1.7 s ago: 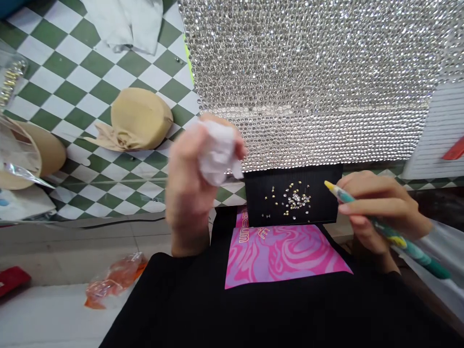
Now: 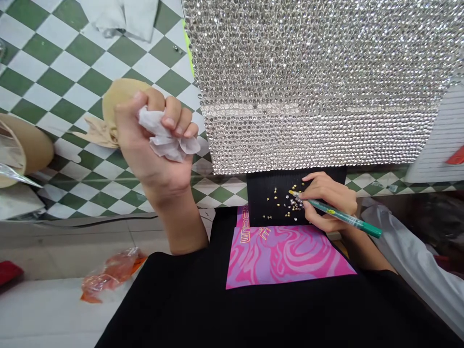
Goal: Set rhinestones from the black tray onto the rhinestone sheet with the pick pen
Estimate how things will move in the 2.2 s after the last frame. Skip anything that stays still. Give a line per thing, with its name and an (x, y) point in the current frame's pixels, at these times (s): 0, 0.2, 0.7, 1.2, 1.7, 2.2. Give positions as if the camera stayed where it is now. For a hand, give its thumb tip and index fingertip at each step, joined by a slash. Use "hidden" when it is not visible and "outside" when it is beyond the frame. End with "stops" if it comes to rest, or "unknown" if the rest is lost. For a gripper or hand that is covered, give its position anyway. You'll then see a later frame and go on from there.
green pick pen with yellow tip: (334, 213) (370, 203) (347, 213) (334, 213) (347, 212) (329, 211)
left hand: (152, 76)/(150, 126) (138, 74)/(149, 126) (121, 80)/(155, 122) (128, 75)/(162, 122) (148, 77)/(161, 124) (141, 76)/(160, 124)
right hand: (306, 203)/(303, 204) (325, 192)/(323, 190) (311, 202)/(307, 200) (304, 201)/(304, 204) (310, 200)/(311, 202) (300, 200)/(300, 203)

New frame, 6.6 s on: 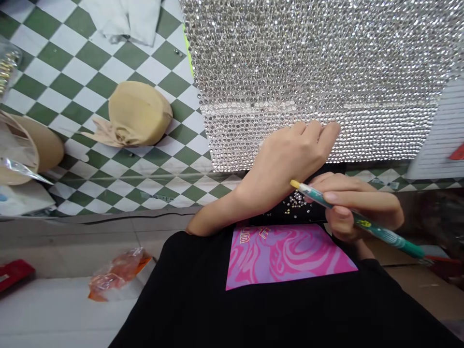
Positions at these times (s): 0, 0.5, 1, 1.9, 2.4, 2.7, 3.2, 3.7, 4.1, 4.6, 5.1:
green pick pen with yellow tip: (360, 220) (375, 215) (388, 211) (330, 204) (381, 179) (390, 121) (360, 110) (367, 153) (332, 210) (333, 209) (384, 109)
left hand: (317, 137)/(321, 140) (319, 148)/(316, 154) (300, 139)/(302, 140) (188, 101)/(207, 107) (188, 103)/(208, 109) (188, 103)/(208, 109) (191, 104)/(210, 108) stops

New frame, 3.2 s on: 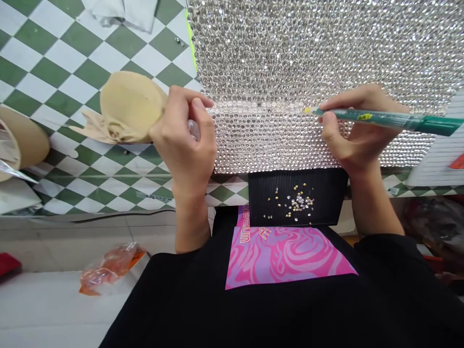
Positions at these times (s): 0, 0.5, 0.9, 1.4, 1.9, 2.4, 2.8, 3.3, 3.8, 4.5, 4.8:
green pick pen with yellow tip: (373, 117) (380, 164) (336, 217) (337, 215) (402, 119) (375, 105) (374, 105) (370, 105) (375, 208) (377, 214) (400, 126)
right hand: (325, 115)/(321, 112) (318, 156)/(316, 138) (304, 203)/(297, 205) (305, 205)/(298, 209) (349, 109)/(340, 105) (327, 101)/(321, 97) (325, 102)/(320, 99) (325, 101)/(319, 95) (329, 195)/(325, 190) (329, 194)/(327, 191) (340, 115)/(337, 109)

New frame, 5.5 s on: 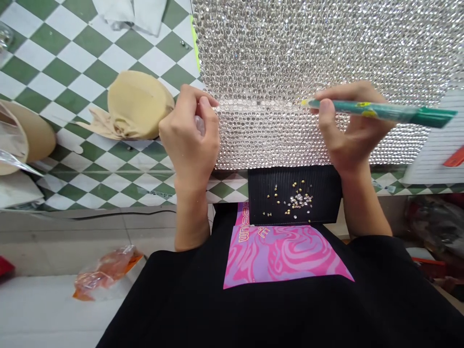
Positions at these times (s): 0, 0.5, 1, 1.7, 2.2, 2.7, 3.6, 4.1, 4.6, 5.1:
green pick pen with yellow tip: (371, 110) (357, 223) (355, 217) (347, 223) (345, 226) (351, 227) (413, 155) (393, 135) (341, 149) (344, 146)
left hand: (202, 100)/(219, 106) (203, 102)/(221, 106) (202, 101)/(220, 104) (204, 102)/(220, 106) (204, 101)/(219, 105) (204, 101)/(220, 107) (204, 104)/(220, 107) (201, 103)/(220, 105) (291, 141)/(300, 137) (309, 134)/(307, 139)
right hand: (322, 103)/(315, 105) (319, 204)/(314, 205) (318, 200)/(315, 203) (314, 204)/(310, 206) (312, 206)/(308, 207) (317, 206)/(314, 209) (376, 140)/(368, 139) (344, 125)/(347, 107) (327, 139)/(322, 131) (331, 136)/(326, 130)

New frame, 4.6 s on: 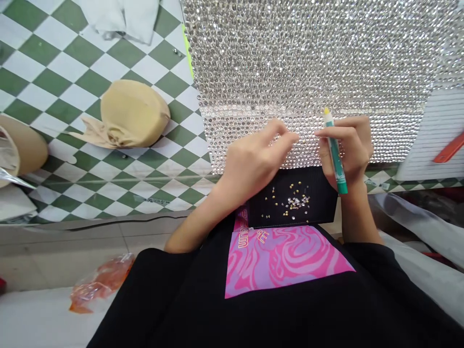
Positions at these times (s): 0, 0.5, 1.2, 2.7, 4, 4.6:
green pick pen with yellow tip: (334, 150) (337, 147) (355, 163) (358, 186) (362, 117) (344, 206)
crumpled white tissue: hidden hidden hidden (237, 150) (227, 147) (231, 149)
left hand: (286, 144)/(294, 140) (303, 137)/(301, 141) (304, 164)/(296, 169) (247, 128)/(262, 135) (236, 122)/(252, 132) (240, 127)/(256, 134)
right hand: (320, 140)/(315, 133) (324, 138)/(319, 132) (336, 150)/(336, 143) (318, 178)/(321, 179) (322, 111)/(321, 112) (316, 197)/(311, 196)

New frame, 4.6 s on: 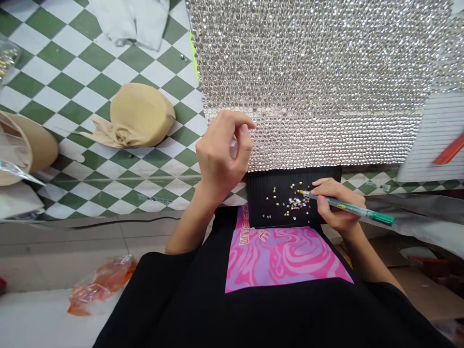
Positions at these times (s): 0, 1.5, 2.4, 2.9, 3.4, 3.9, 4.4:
green pick pen with yellow tip: (344, 206) (382, 169) (362, 123) (347, 197) (341, 204) (339, 205) (365, 192)
left hand: (242, 127)/(257, 134) (242, 124)/(257, 130) (233, 122)/(249, 126) (238, 123)/(252, 129) (239, 124)/(254, 131) stops
right hand: (316, 197)/(311, 196) (343, 155)/(336, 154) (318, 118)/(312, 120) (317, 189)/(311, 189) (313, 197)/(309, 201) (309, 198)/(308, 202) (325, 184)/(321, 182)

